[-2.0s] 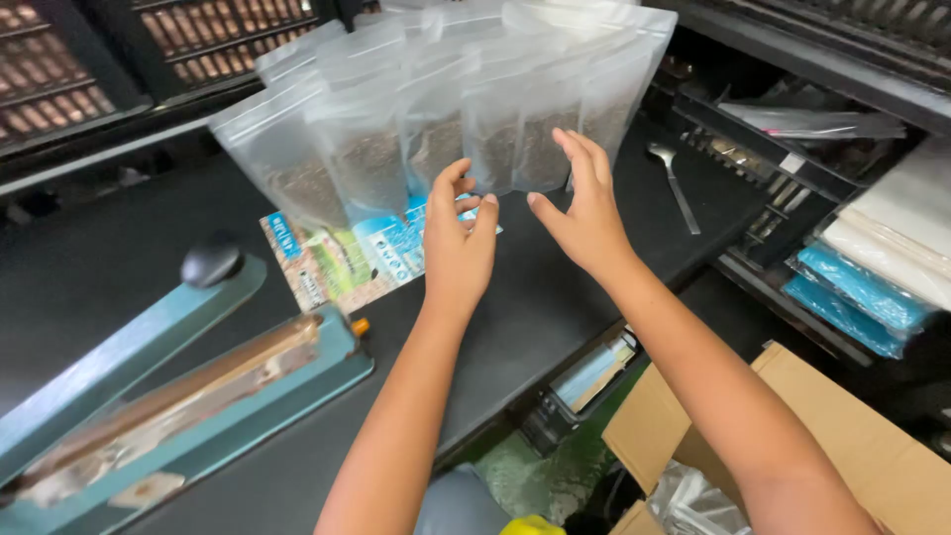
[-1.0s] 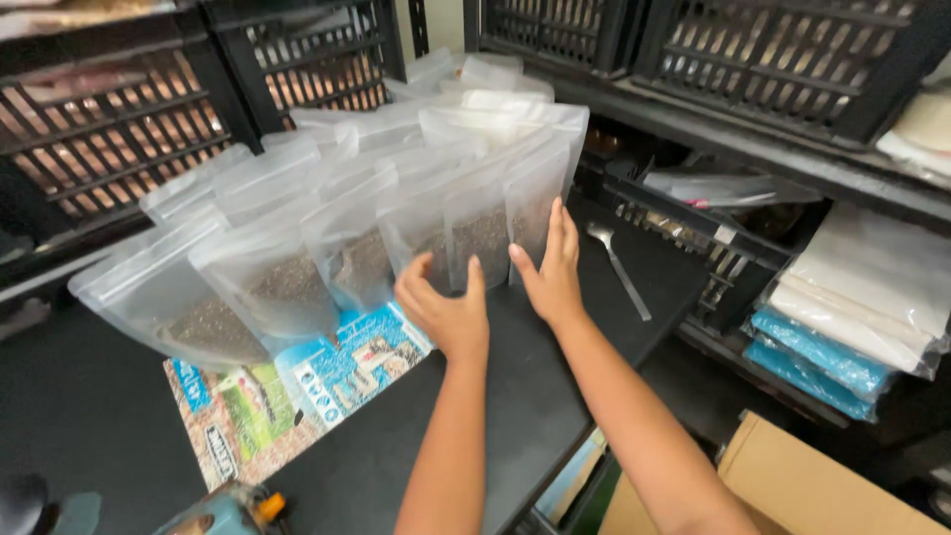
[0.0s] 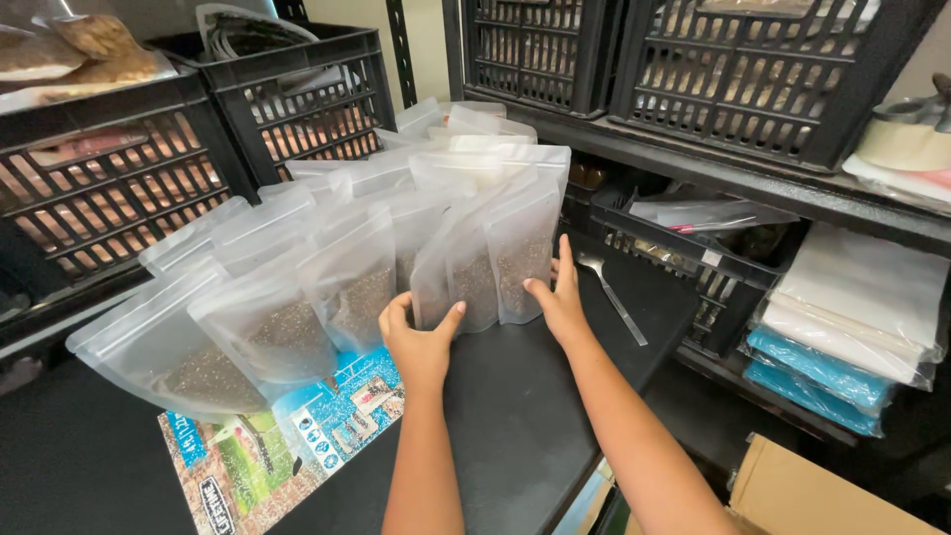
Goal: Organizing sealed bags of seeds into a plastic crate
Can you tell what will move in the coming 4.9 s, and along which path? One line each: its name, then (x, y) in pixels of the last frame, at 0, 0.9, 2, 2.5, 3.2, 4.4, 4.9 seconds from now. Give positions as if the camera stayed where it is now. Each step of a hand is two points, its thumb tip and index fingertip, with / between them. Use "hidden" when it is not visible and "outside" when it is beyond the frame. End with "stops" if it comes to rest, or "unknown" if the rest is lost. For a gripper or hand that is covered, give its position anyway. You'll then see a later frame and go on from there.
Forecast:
clear pouch of chia seeds: (523, 260) (515, 322) (481, 484) (490, 479) stops
clear pouch of chia seeds: (473, 270) (467, 335) (407, 502) (411, 516) stops
clear pouch of chia seeds: (434, 275) (442, 337) (329, 529) outside stops
bunch of clear seed pouches: (270, 324) (270, 324) (270, 324) (270, 324) (272, 332) (321, 441) (295, 479)
left hand: (464, 308)/(418, 298) (476, 366)/(440, 334) outside (174, 456)/(202, 367) (317, 271)/(248, 226) (356, 360)/(312, 373) (368, 406)/(303, 364)
right hand: (526, 284)/(564, 237) (522, 321)/(519, 293) (499, 411)/(466, 385) (490, 303)/(468, 291) (345, 278)/(326, 196) (420, 372)/(417, 348) (426, 395)/(413, 346)

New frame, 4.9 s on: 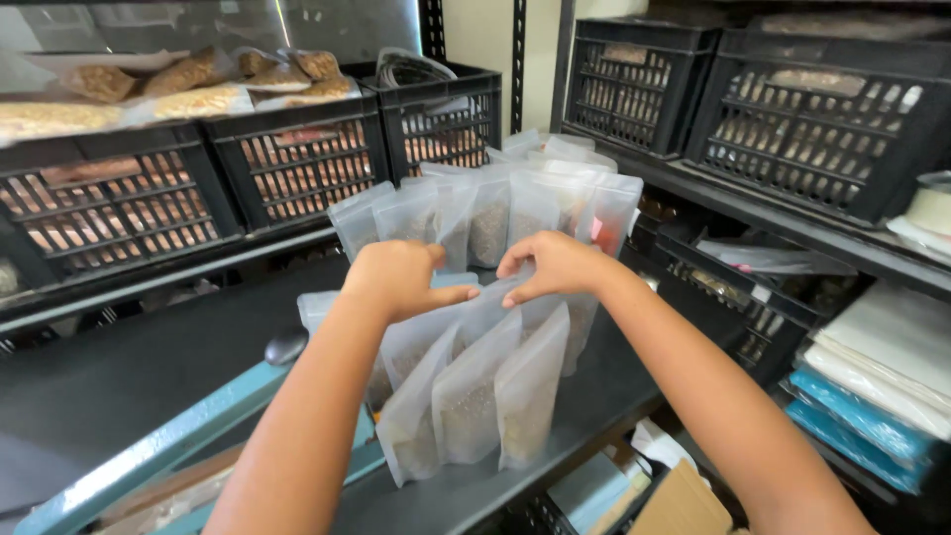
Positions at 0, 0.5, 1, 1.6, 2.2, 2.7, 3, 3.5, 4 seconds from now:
bunch of clear seed pouches: (409, 215) (409, 215) (409, 215) (401, 222) (413, 247) (429, 264) (433, 265) (446, 250) (446, 250)
bunch of clear seed pouches: (513, 211) (513, 211) (513, 211) (513, 211) (513, 211) (513, 211) (513, 211) (513, 211) (532, 225)
left hand: (475, 294)/(435, 271) (420, 193)/(397, 172) (344, 172)/(325, 144) (395, 205)/(383, 159) (401, 230)/(409, 215) (400, 262)/(414, 239) (403, 275)/(409, 254) (494, 169)/(478, 160) (514, 191)/(501, 155)
right hand: (506, 307)/(502, 278) (465, 235)/(457, 188) (431, 203)/(410, 133) (429, 219)/(421, 176) (448, 205)/(448, 205) (457, 239)/(455, 237) (461, 243)/(451, 247) (553, 187)/(551, 160) (543, 206)/(552, 172)

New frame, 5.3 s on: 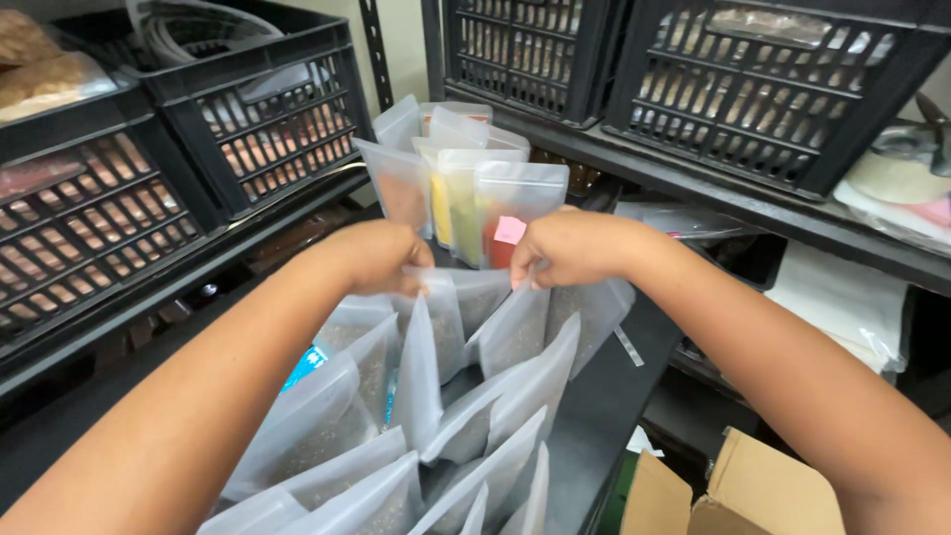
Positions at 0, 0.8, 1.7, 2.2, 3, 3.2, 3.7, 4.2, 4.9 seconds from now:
clear pouch of chia seeds: (530, 502) (530, 502) (530, 502) (530, 502) (524, 525) (532, 534) outside outside outside
clear pouch of chia seeds: (474, 516) (474, 516) (474, 516) (474, 516) outside outside outside hidden hidden
left hand: (422, 295)/(426, 282) (416, 320)/(423, 284) outside outside outside outside outside outside unknown
right hand: (531, 290)/(517, 284) (546, 314)/(531, 288) outside outside outside/(516, 492) outside/(518, 514) outside outside unknown

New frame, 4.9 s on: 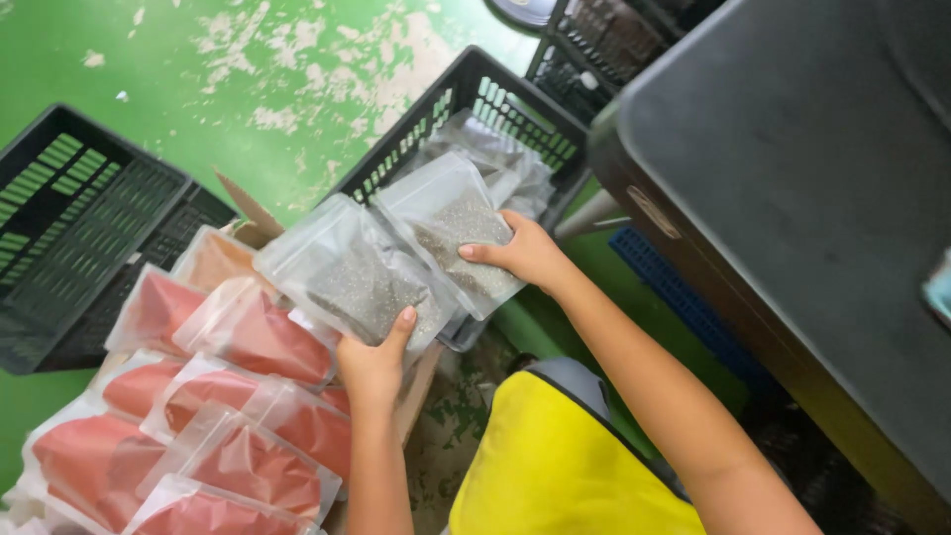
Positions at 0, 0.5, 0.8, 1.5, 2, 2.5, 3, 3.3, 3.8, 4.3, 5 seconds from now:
clear pouch of chia seeds: (450, 235) (421, 255) (414, 261) (401, 272) stops
clear pouch of chia seeds: (354, 275) (367, 279) (380, 251) (420, 249) (424, 253) (446, 250) stops
left hand: (416, 308)/(379, 306) (428, 288)/(401, 301) (441, 272)/(415, 292) (453, 260)/(440, 226) (472, 286)/(450, 250) (472, 287)/(450, 248) (679, 343)/(681, 297) outside outside outside outside
right hand: (457, 254)/(479, 225) (444, 301)/(451, 273) (445, 259)/(453, 260) (475, 268)/(464, 237) (476, 268)/(469, 243) (476, 283)/(467, 241) (703, 363)/(712, 304) outside outside outside outside

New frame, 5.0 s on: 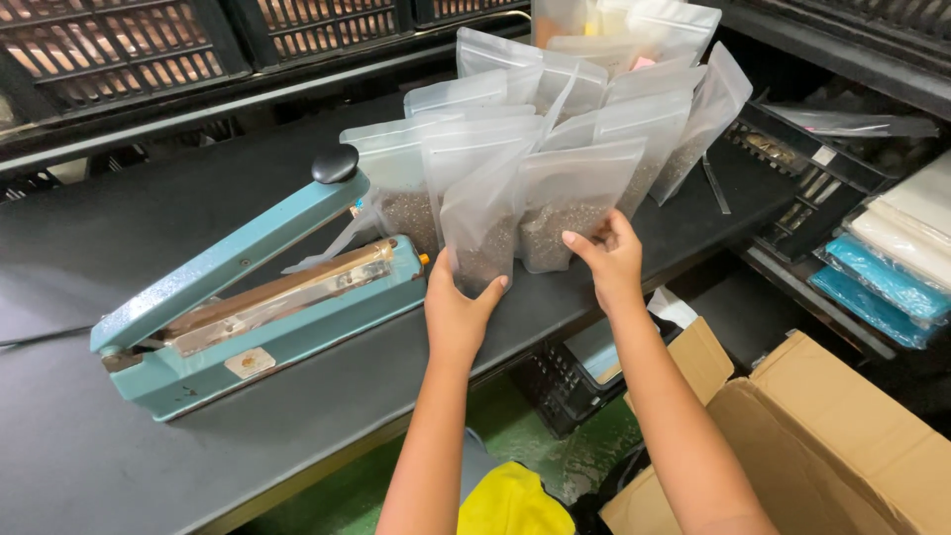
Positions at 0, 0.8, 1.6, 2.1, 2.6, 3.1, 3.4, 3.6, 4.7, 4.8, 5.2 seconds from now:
clear pouch of chia seeds: (481, 223) (478, 233) (455, 258) (291, 360) outside outside outside outside outside outside outside
clear pouch of chia seeds: (572, 205) (570, 216) (558, 221) (410, 274) (171, 431) outside outside outside outside outside outside
left hand: (506, 274)/(451, 240) (501, 284)/(475, 262) (471, 321)/(431, 283) (320, 442)/(287, 424) outside outside outside outside outside outside outside
right hand: (556, 236)/(586, 205) (539, 271)/(557, 233) (507, 296)/(533, 248) (370, 390)/(381, 319) outside/(122, 504) outside outside outside outside outside outside

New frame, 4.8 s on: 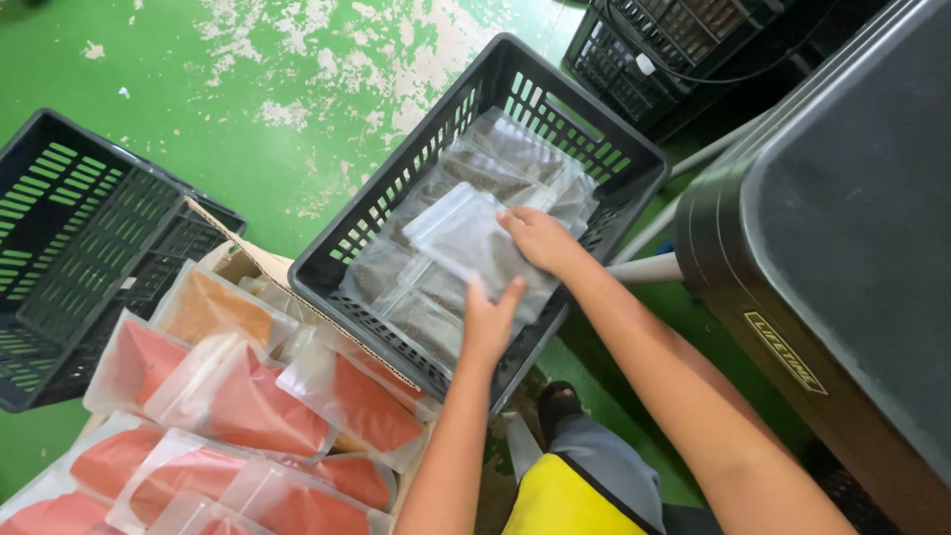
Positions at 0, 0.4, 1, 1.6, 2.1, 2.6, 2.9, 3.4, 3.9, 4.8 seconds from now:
clear pouch of chia seeds: (475, 245) (517, 204) (532, 199) (538, 197) (531, 201) (531, 201) (531, 201) (531, 201) hidden hidden
clear pouch of chia seeds: (488, 228) (480, 248) (492, 244) (488, 240) (494, 236) (494, 236) (494, 236) (494, 236) hidden hidden
left hand: (531, 274)/(488, 264) (510, 264)/(500, 244) (553, 281)/(510, 242) (525, 275)/(493, 239) (523, 295)/(488, 247) (795, 501)/(813, 442) outside unknown
right hand: (501, 214)/(502, 215) (523, 173)/(528, 165) (537, 226)/(568, 187) (513, 247)/(527, 193) (519, 273)/(542, 210) outside/(893, 429) outside unknown

